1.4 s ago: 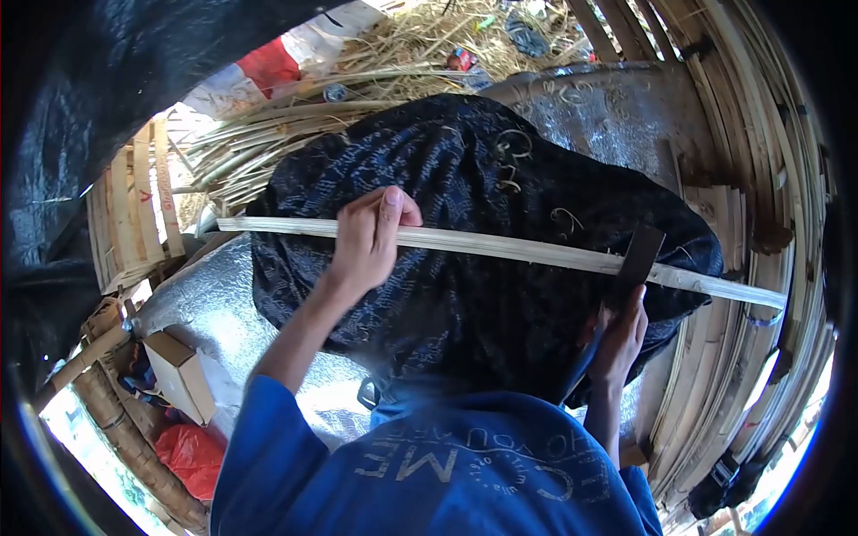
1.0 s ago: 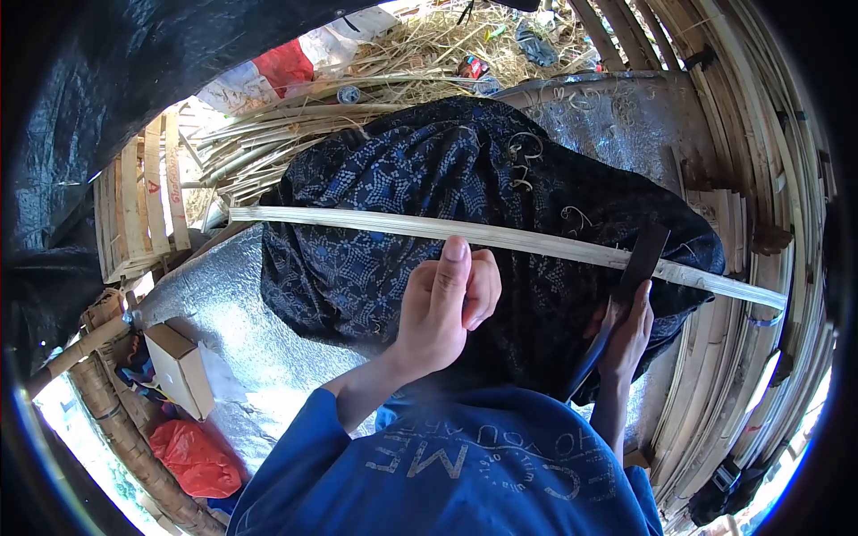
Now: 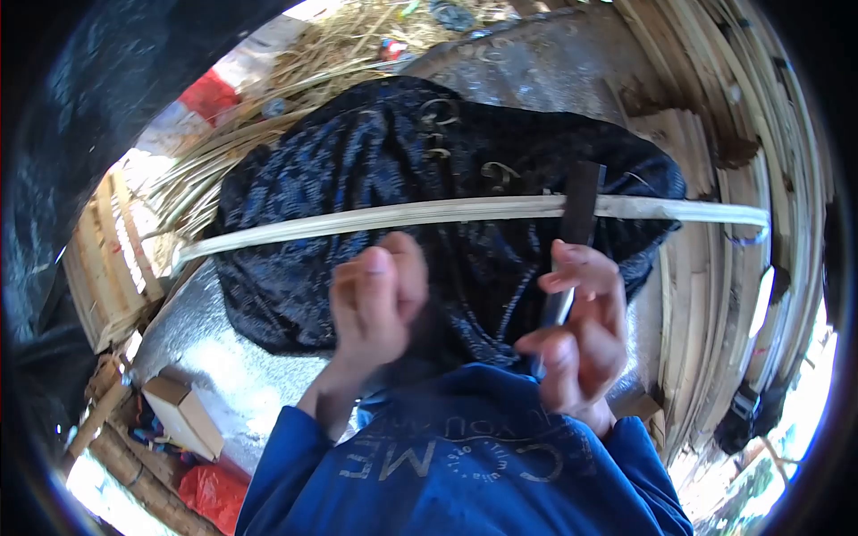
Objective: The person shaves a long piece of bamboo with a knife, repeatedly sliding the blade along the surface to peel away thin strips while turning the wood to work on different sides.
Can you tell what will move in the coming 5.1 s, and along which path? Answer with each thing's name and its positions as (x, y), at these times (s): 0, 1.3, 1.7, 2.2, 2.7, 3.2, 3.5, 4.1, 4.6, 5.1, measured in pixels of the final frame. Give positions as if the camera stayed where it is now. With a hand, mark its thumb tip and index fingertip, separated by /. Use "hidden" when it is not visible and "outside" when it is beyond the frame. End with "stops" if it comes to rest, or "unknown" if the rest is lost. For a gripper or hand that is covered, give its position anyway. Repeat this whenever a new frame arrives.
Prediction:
long pale bamboo strip: (453, 210) (453, 210) (453, 210) (499, 209) (495, 208) (495, 207) (502, 203) (472, 207) stops
broad-bladed knife: (568, 261) (593, 256) (562, 254) (556, 248) (561, 250) (552, 246) (543, 243) (527, 242) (548, 259) (587, 250)
small curled bamboo shaving: hidden (542, 225) (515, 228) hidden hidden hidden hidden (349, 196) hidden hidden
left hand: (386, 253)/(405, 308) (533, 222)/(533, 218) (521, 222)/(522, 219) (522, 221)/(511, 218) (527, 217)/(511, 220) (528, 218)/(514, 216) (513, 212)/(504, 214) (341, 215)/(341, 213) (368, 213)/(366, 205) (570, 286)/(564, 263)
right hand: (533, 342)/(534, 329) (602, 242)/(591, 244) (573, 237)/(560, 239) (553, 228)/(536, 222) (567, 230)/(543, 243) (572, 219)/(539, 238) (554, 214)/(533, 245) (540, 215)/(512, 241) (543, 267)/(531, 258) (608, 251)/(563, 248)

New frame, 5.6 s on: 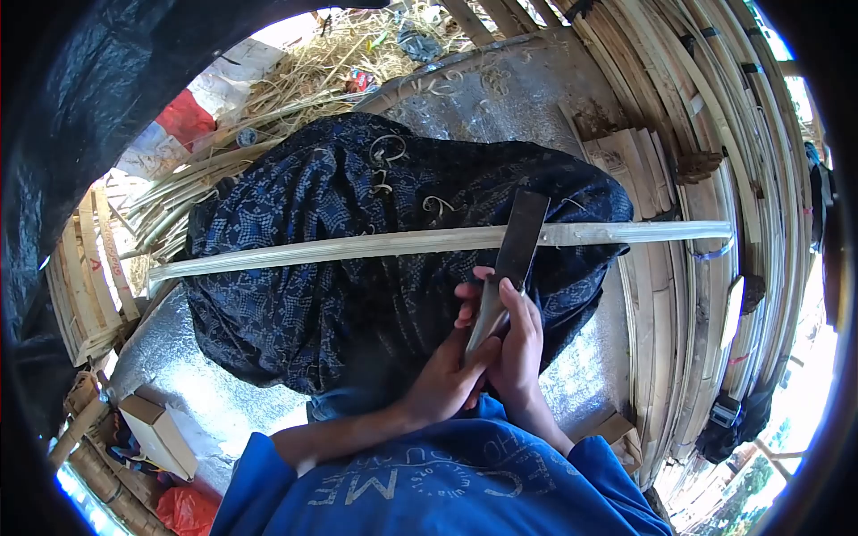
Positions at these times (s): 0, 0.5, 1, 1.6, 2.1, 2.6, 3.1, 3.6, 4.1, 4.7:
long pale bamboo strip: (432, 241) (432, 241) (432, 241) (432, 241) (432, 241) (403, 236) (412, 239) stops
broad-bladed knife: (501, 288) (519, 274) (460, 317) (444, 294) (370, 297) (346, 304) (360, 293) (435, 280) (358, 293) (359, 290)
left hand: (494, 343)/(494, 330) (399, 321)/(398, 337) (373, 326)/(402, 358) (358, 293)/(387, 330) (354, 313)/(359, 314) (277, 239)/(275, 247) (286, 235)/(281, 252) (284, 237)/(281, 251) (313, 259)/(298, 238) (331, 266)/(320, 245)
right hand: (512, 278)/(482, 270) (523, 250)/(484, 251) (409, 351)/(415, 299) (411, 305)/(402, 285) (378, 326)/(387, 260) (344, 323)/(321, 273) (344, 310)/(330, 266) (415, 290)/(427, 244) (342, 295)/(370, 284) (368, 257)/(359, 312)

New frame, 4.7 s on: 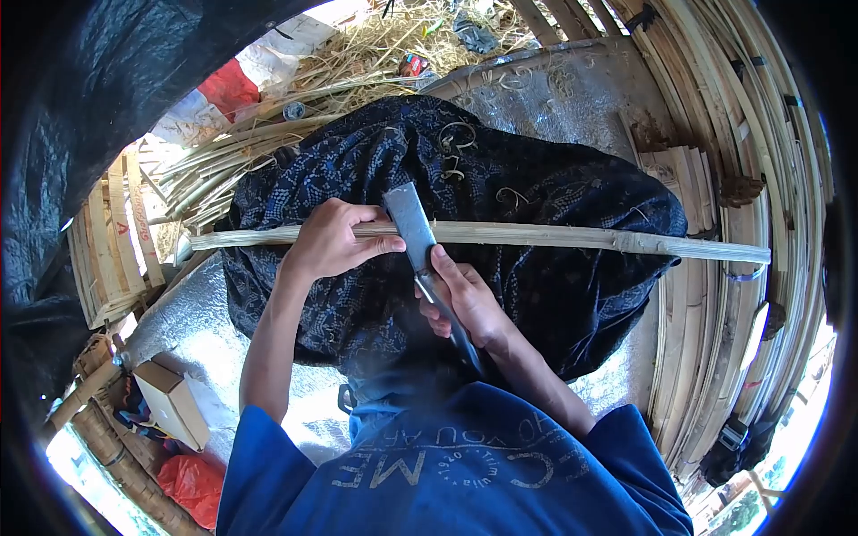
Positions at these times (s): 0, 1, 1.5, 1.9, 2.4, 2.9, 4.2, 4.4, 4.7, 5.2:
long pale bamboo strip: (472, 232) (476, 241) (464, 239) (472, 239) (475, 242) (469, 240) (483, 244) stops
broad-bladed knife: (429, 275) (477, 273) (439, 280) (452, 274) (449, 287) (454, 286) (470, 280) (471, 280) (488, 282) (471, 283)
left hand: (398, 248)/(387, 225) (342, 263)/(306, 262) (421, 263)/(406, 243) (435, 259)/(411, 243) (428, 257)/(419, 247) (436, 253)/(406, 252) (456, 252)/(424, 257) (463, 252)/(424, 261) (476, 252)/(431, 265) (456, 265)/(447, 259)
right hand: (442, 242)/(425, 298) (489, 249)/(458, 295) (446, 257)/(428, 296) (462, 254)/(441, 294) (460, 265)/(439, 303) (466, 263)/(443, 301) (480, 259)/(456, 297) (486, 261)/(461, 298) (499, 260)/(472, 295) (484, 263)/(459, 299)

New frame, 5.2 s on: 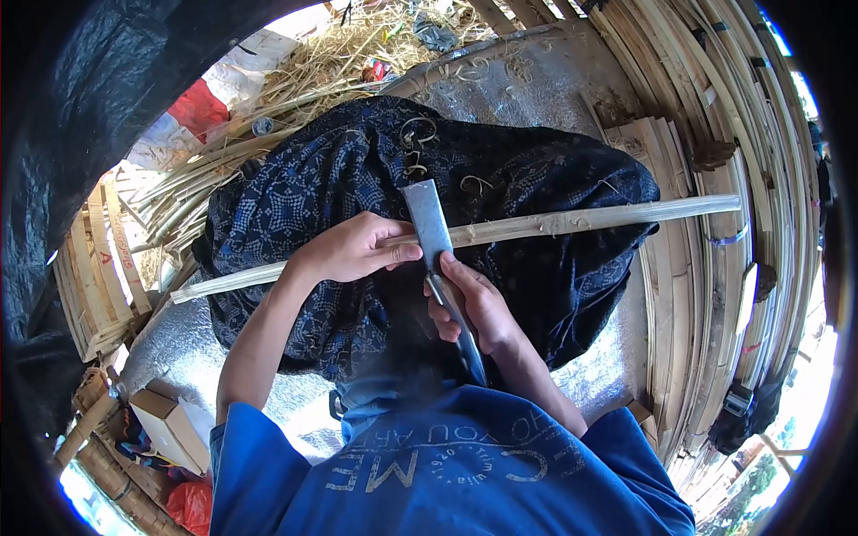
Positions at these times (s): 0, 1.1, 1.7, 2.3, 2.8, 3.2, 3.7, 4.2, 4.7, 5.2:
long pale bamboo strip: (456, 237) (464, 234) (465, 235) (488, 236) (497, 237) (502, 237) (480, 233) (466, 239) (472, 237) (451, 241)
broad-bladed knife: (441, 272) (460, 278) (456, 284) (478, 282) (486, 281) (480, 289) (554, 271) (556, 271) (554, 276) (523, 275)
left hand: (422, 254)/(416, 251) (428, 254)/(424, 245) (432, 251)/(417, 251) (459, 250)/(430, 260) (467, 247)/(426, 266) (456, 254)/(426, 267) (423, 254)/(400, 256) (483, 254)/(488, 223) (405, 211)/(402, 198) (402, 250)/(379, 264)
right hand: (451, 250)/(431, 289) (467, 253)/(450, 284) (462, 254)/(448, 292) (486, 256)/(471, 286) (495, 256)/(476, 285) (487, 271)/(471, 288) (573, 264)/(555, 238) (552, 268)/(561, 254) (550, 256)/(542, 263) (518, 253)/(504, 263)

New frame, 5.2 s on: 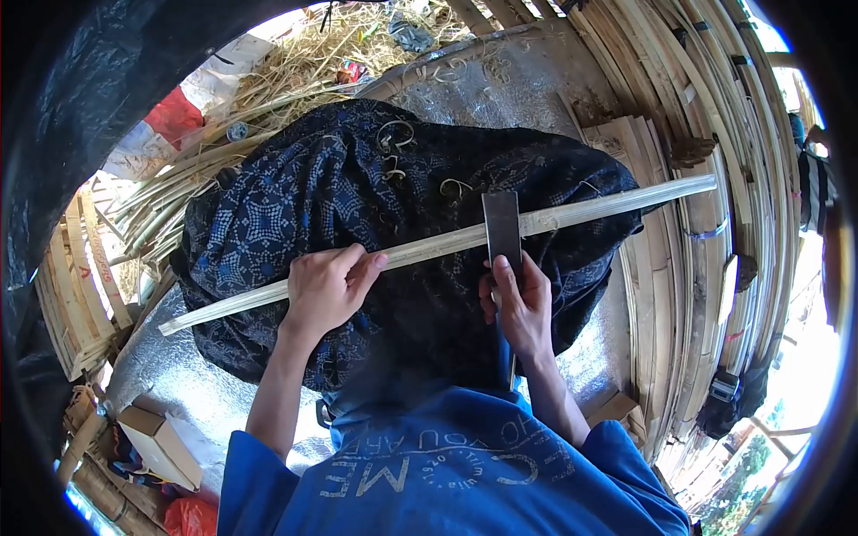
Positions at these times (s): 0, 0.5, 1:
left hand: (383, 257)/(360, 272) (372, 241)/(356, 266) (365, 234)/(353, 262)
right hand: (500, 257)/(486, 267) (510, 245)/(495, 266) (496, 237)/(491, 257)

